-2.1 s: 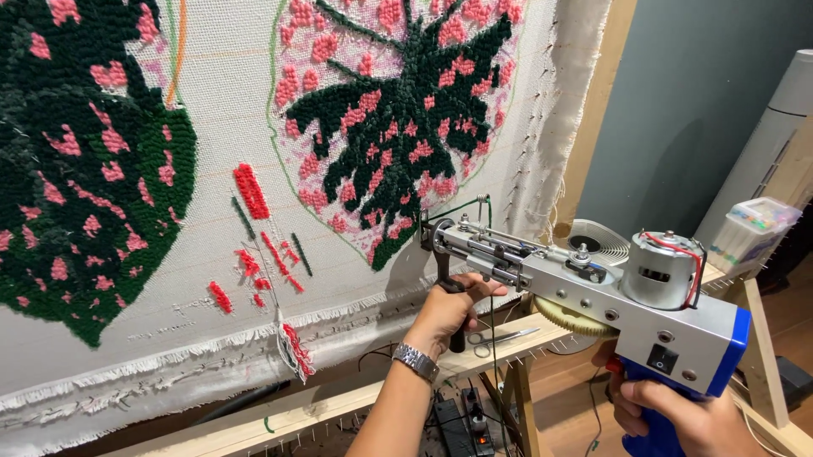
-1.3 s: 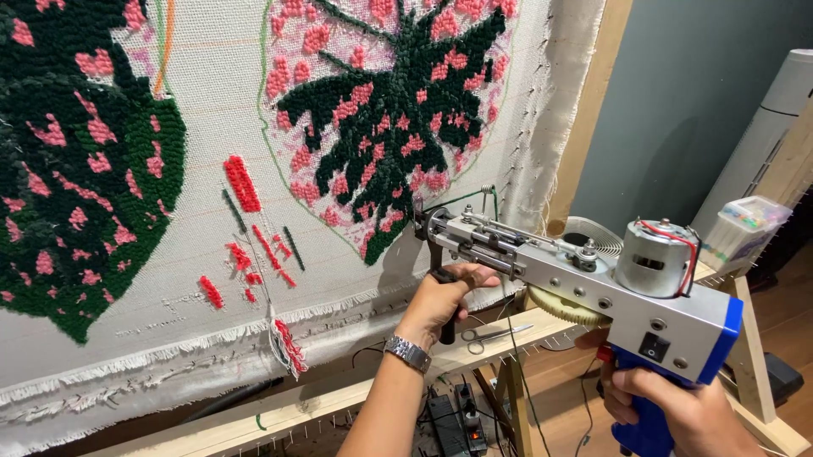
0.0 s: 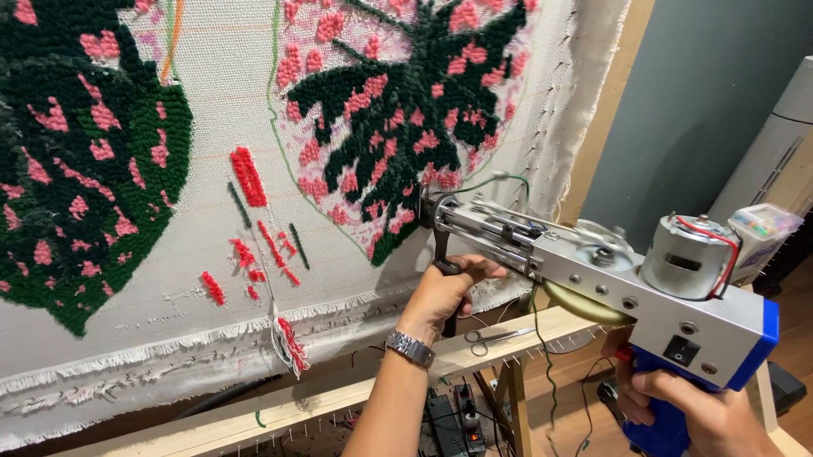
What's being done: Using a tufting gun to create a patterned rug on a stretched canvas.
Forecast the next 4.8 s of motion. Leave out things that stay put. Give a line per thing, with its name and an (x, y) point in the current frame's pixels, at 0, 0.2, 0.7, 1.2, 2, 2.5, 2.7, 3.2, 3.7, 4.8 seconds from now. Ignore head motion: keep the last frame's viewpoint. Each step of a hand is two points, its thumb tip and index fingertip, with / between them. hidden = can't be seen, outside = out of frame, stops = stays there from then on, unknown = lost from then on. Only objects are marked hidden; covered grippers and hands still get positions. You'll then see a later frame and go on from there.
silver and blue tufting gun: (612, 283) (617, 280) (630, 278) (640, 278) (710, 283) (737, 247) (717, 245) (706, 243) (673, 281) (465, 317)
left hand: (488, 263)/(495, 267) (491, 260)/(498, 264) (493, 259)/(500, 263) (497, 259)/(506, 257) (553, 285)/(566, 277) (444, 199)/(436, 196) (428, 187)/(416, 187) (449, 222)/(427, 224) (516, 338)/(509, 288) (335, 324)/(348, 324)
right hand: (637, 380)/(624, 351) (644, 376)/(632, 351) (655, 376)/(635, 347) (663, 376)/(646, 347) (751, 381)/(695, 345) (788, 353)/(729, 337) (779, 365)/(713, 335) (771, 365)/(720, 340) (737, 384)/(683, 344) (578, 366)/(556, 309)

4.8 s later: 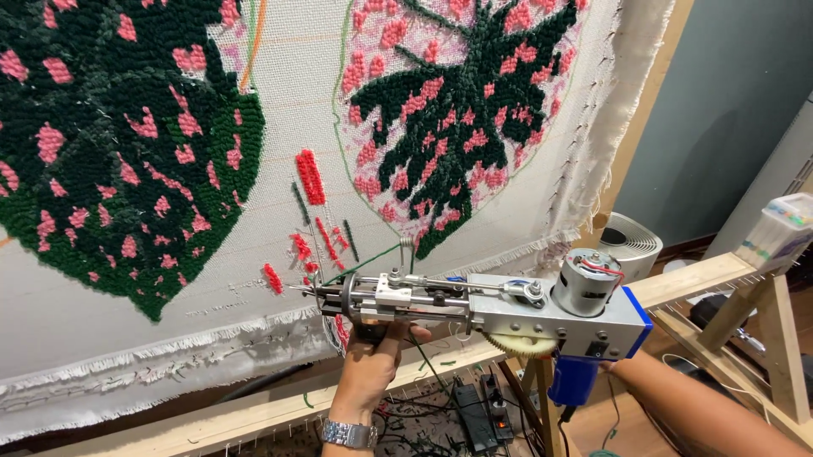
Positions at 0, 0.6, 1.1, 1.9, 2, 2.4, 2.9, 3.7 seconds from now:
silver and blue tufting gun: (533, 315) (555, 324) (557, 328) (567, 344) (567, 345) (572, 350) (572, 351) (565, 342)
small metal scissors: hidden (574, 211) (552, 194) (551, 207) (548, 206) (529, 201) (532, 203) (578, 259)
left hand: (402, 320)/(414, 320) (419, 321)/(429, 311) (423, 318)/(436, 309) (428, 326)/(430, 311) (428, 326)/(429, 308) (431, 331)/(428, 314) (426, 335)/(425, 318) (426, 328)/(430, 322)
right hand: (634, 360)/(608, 304) (545, 212)/(539, 207) (522, 195)/(509, 186) (517, 203)/(507, 192) (520, 203)/(510, 193) (500, 197)/(493, 189) (504, 197)/(495, 191) (592, 192)/(557, 248)

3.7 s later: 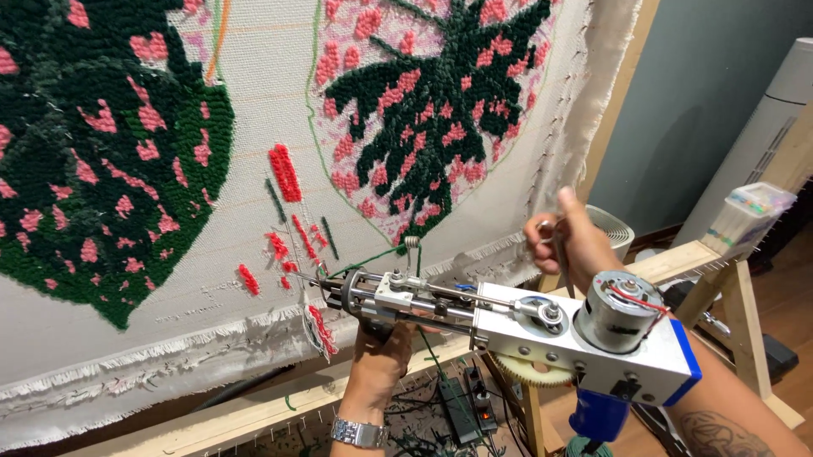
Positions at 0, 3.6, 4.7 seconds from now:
silver and blue tufting gun: (549, 335) (580, 234) (700, 254)
small metal scissors: (560, 254) (542, 316) (542, 316)
left hand: (412, 327)/(416, 322) (480, 275)/(489, 273) (564, 286)/(571, 276)

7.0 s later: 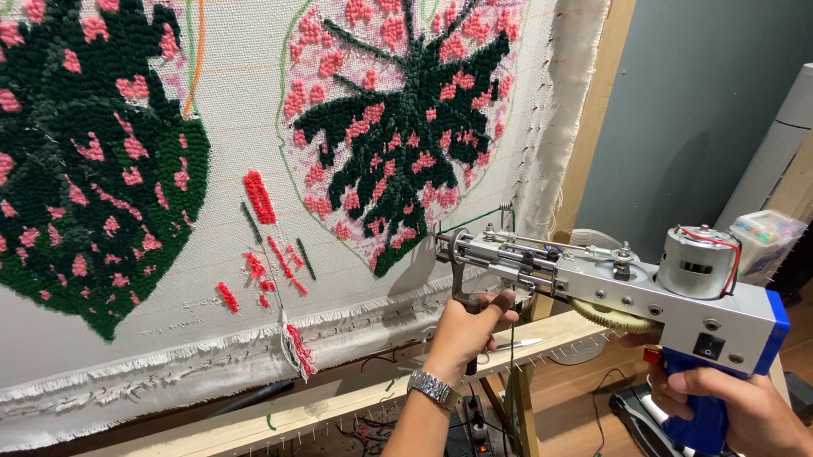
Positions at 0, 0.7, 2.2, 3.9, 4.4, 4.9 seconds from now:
silver and blue tufting gun: (625, 289) (616, 289) (602, 287) (576, 311) (621, 316) (653, 315)
left hand: (511, 292)/(507, 310) (506, 291)/(501, 312) (495, 287)/(490, 308) (454, 288)/(446, 316) (501, 315)/(516, 301) (508, 319)/(525, 300)
right hand: (678, 379)/(664, 363) (665, 377)/(651, 366) (649, 378)/(639, 365) (606, 412)/(596, 383) unknown

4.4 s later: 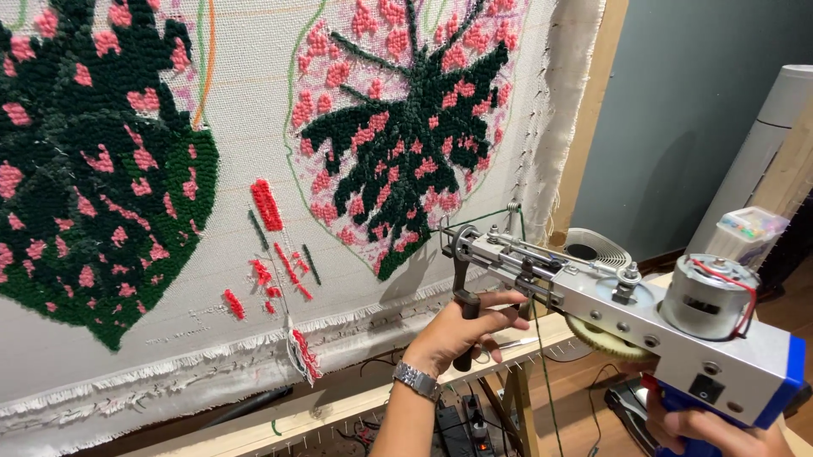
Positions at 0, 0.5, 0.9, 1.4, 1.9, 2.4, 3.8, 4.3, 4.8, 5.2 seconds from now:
silver and blue tufting gun: (622, 312) (652, 310) (627, 302) (613, 297) (583, 291) (581, 291) (662, 293) (663, 294) (651, 294) (635, 298)
left hand: (506, 315)/(519, 300) (514, 318)/(528, 299) (510, 324)/(525, 321) (506, 317)/(515, 319) (486, 289)/(487, 289) (480, 283)/(482, 277) (515, 286)/(520, 288) (430, 213)/(425, 209) (429, 229)/(422, 221) (444, 258)/(439, 264)

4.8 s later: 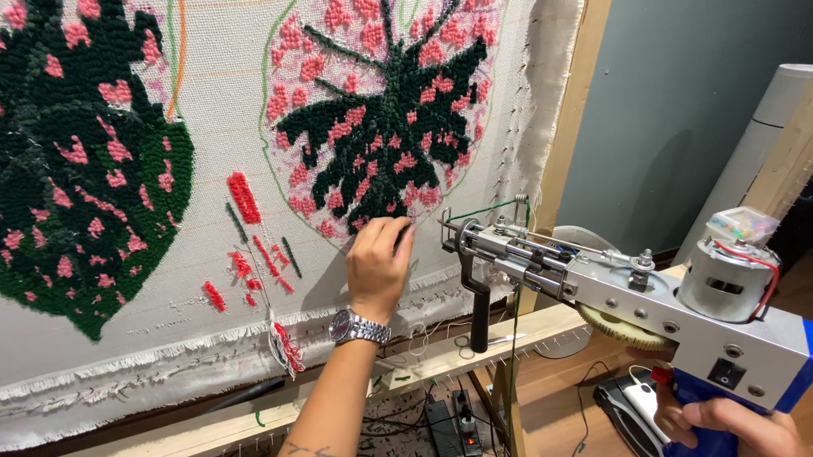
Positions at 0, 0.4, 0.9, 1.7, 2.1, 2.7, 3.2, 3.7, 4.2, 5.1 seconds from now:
silver and blue tufting gun: (638, 300) (622, 303) (606, 298) (588, 292) (557, 302) (561, 296) (562, 294) (603, 291) (644, 285) (597, 281)
left hand: (413, 230)/(406, 222) (427, 259)/(423, 265) (497, 309)/(504, 307) (489, 302)/(492, 301) (476, 289)/(481, 293) (470, 292)/(473, 278) (454, 304)/(472, 270) (478, 293)/(495, 269) (507, 298)/(520, 298) (477, 300)/(487, 303)
right hand: (696, 404)/(681, 373) (674, 402)/(669, 369) (659, 397)/(629, 352) (636, 389)/(627, 360) (604, 394)/(591, 359) (603, 383)/(590, 349) (607, 387)/(595, 345) (662, 394)/(653, 347) (703, 393)/(671, 350) (649, 383)/(639, 345)

